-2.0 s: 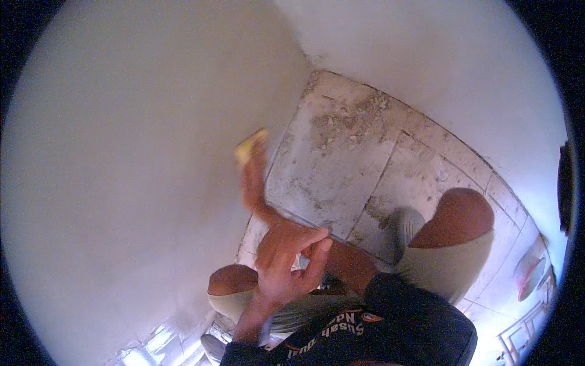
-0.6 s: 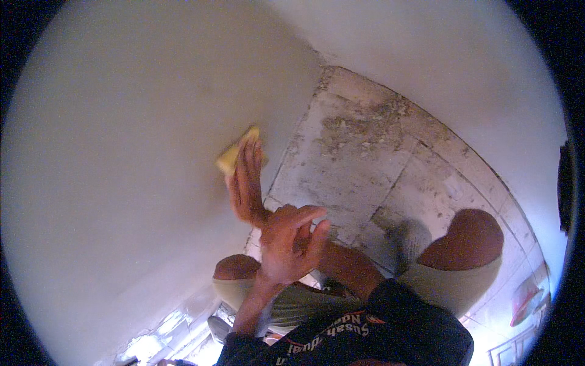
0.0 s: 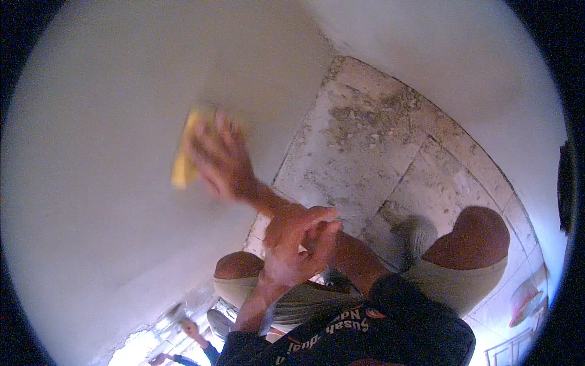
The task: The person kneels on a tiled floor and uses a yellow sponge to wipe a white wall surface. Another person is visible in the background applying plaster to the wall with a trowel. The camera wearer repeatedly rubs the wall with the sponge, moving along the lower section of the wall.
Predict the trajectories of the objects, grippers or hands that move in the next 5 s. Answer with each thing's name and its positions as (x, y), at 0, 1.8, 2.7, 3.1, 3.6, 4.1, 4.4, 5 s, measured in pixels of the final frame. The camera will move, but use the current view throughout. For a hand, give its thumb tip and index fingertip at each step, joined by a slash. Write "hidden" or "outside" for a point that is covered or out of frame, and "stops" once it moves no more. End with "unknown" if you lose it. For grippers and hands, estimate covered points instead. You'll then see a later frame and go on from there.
yellow sponge: (196, 148) (317, 79) (312, 74) (308, 82) (309, 80) (238, 10) (285, 59) (234, 28)
left hand: (332, 223)/(328, 210) (325, 204)/(319, 192) (327, 201)/(322, 188) (328, 202)/(321, 190) (330, 199)/(325, 184) (315, 198)/(309, 189) (271, 208)/(251, 201) (257, 211)/(239, 209)
right hand: (205, 170)/(202, 142) (311, 81)/(320, 80) (304, 74)/(317, 70) (299, 80)/(312, 76) (303, 82)/(310, 88) (234, 45)/(238, 33) (277, 61)/(278, 52) (226, 44)/(225, 28)

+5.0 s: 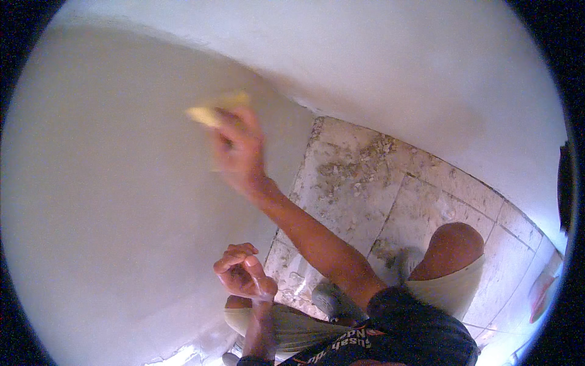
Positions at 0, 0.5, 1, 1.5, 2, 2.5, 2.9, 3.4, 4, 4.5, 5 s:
yellow sponge: (219, 114) (285, 111) (135, 56) (291, 166) (279, 194) (268, 204) (276, 205) (276, 182) (294, 148) (304, 126) (265, 175)
left hand: (250, 260)/(237, 259) (252, 268)/(239, 264) (247, 268)/(234, 268) (246, 274)/(233, 273) (233, 294)/(219, 292) (236, 303)/(213, 297) (270, 287)/(235, 277) (278, 275)/(244, 266) (281, 263)/(252, 259) (271, 268)/(245, 265) (257, 294)/(228, 290)
right hand: (215, 128)/(212, 116) (281, 114)/(283, 111) (138, 94)/(140, 68) (288, 166)/(290, 169) (277, 189)/(278, 191) (266, 201)/(265, 202) (273, 197)/(272, 201) (285, 170)/(282, 171) (291, 150)/(290, 154) (302, 125)/(301, 131) (268, 181)/(265, 182)

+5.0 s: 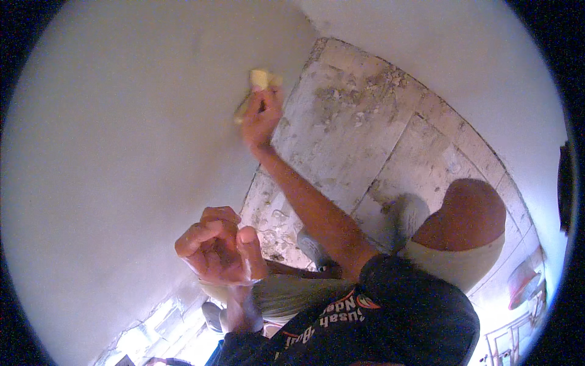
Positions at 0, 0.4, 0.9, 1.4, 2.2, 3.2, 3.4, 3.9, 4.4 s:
yellow sponge: (257, 91) (236, 135) (237, 134) (253, 101) (234, 125) (243, 44) hidden (280, 11) hidden
left hand: (250, 230)/(206, 226) (207, 303)/(170, 294) (194, 311)/(166, 301) (193, 312)/(167, 303) (224, 251)/(191, 254) (247, 177)/(222, 177) (243, 174)/(221, 173) (246, 172)/(223, 173) (237, 167)/(216, 170)
right hand: (259, 98)/(256, 100) (235, 133)/(240, 133) (241, 134)/(245, 135) (254, 112)/(257, 112) (232, 121)/(236, 123) (233, 46)/(238, 44) outside (271, 22)/(281, 9) unknown

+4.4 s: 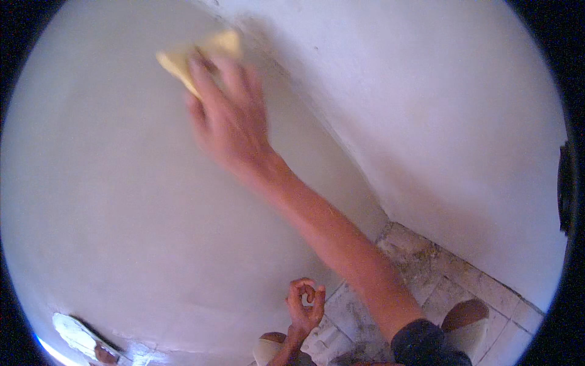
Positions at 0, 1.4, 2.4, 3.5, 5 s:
yellow sponge: (201, 62) (351, 218) (315, 216) (381, 191) (387, 193)
left hand: (322, 286)/(312, 283) (319, 268)/(305, 256) (309, 281)/(291, 247) (90, 146)/(62, 137) (155, 250)/(126, 244)
right hand: (195, 101)/(203, 64) (353, 228)/(364, 211) (327, 236)/(326, 204) (389, 208)/(397, 181) (410, 213)/(400, 165)

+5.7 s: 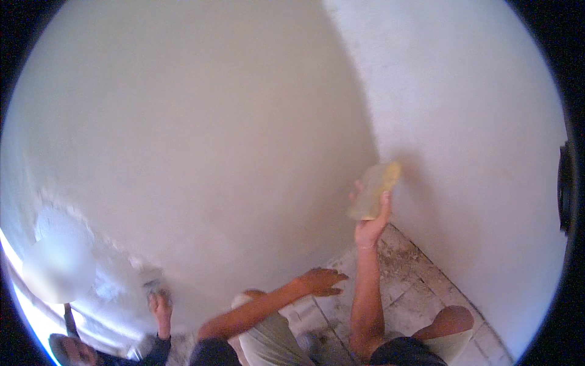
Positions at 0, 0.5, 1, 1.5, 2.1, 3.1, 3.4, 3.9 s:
yellow sponge: (375, 190) (349, 129) (235, 88) (308, 60) (301, 85) outside (199, 66) (230, 42)
left hand: (339, 294)/(346, 278) (341, 302)/(346, 286) (354, 296)/(361, 282) (341, 293)/(346, 280) (294, 247)/(287, 228) (175, 131)/(146, 117) (166, 122)/(141, 108) (165, 134)/(136, 114)
right hand: (390, 192)/(381, 178) (328, 138)/(353, 124) (250, 105)/(248, 69) (289, 82)/(303, 57) (290, 99)/(297, 71) (234, 24)/outside (203, 67)/(197, 43) (231, 59)/(230, 35)

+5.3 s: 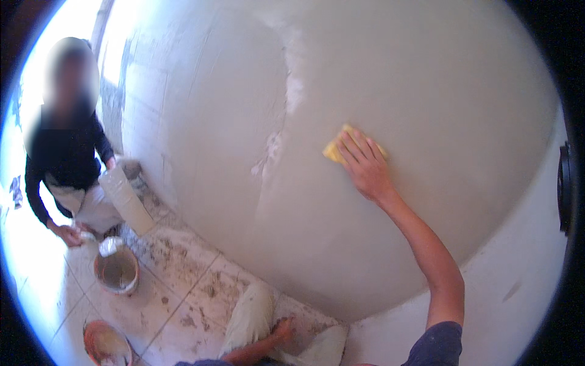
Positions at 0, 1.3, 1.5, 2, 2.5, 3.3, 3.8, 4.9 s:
yellow sponge: (351, 147) (297, 165) (329, 202) (360, 220) (335, 221) (342, 260) (383, 216) (330, 222)
left hand: (294, 332)/(293, 318) (295, 331)/(291, 319) (297, 332)/(294, 319) (292, 334)/(290, 320) (290, 337)/(288, 323) (294, 343)/(294, 330) (361, 271)/(357, 252) (340, 235)/(328, 223)
right hand: (351, 160)/(346, 136) (301, 183)/(289, 167) (336, 210)/(329, 193) (359, 228)/(367, 211) (341, 235)/(338, 220) (346, 269)/(343, 255) (372, 227)/(383, 210) (403, 299)/(416, 290)

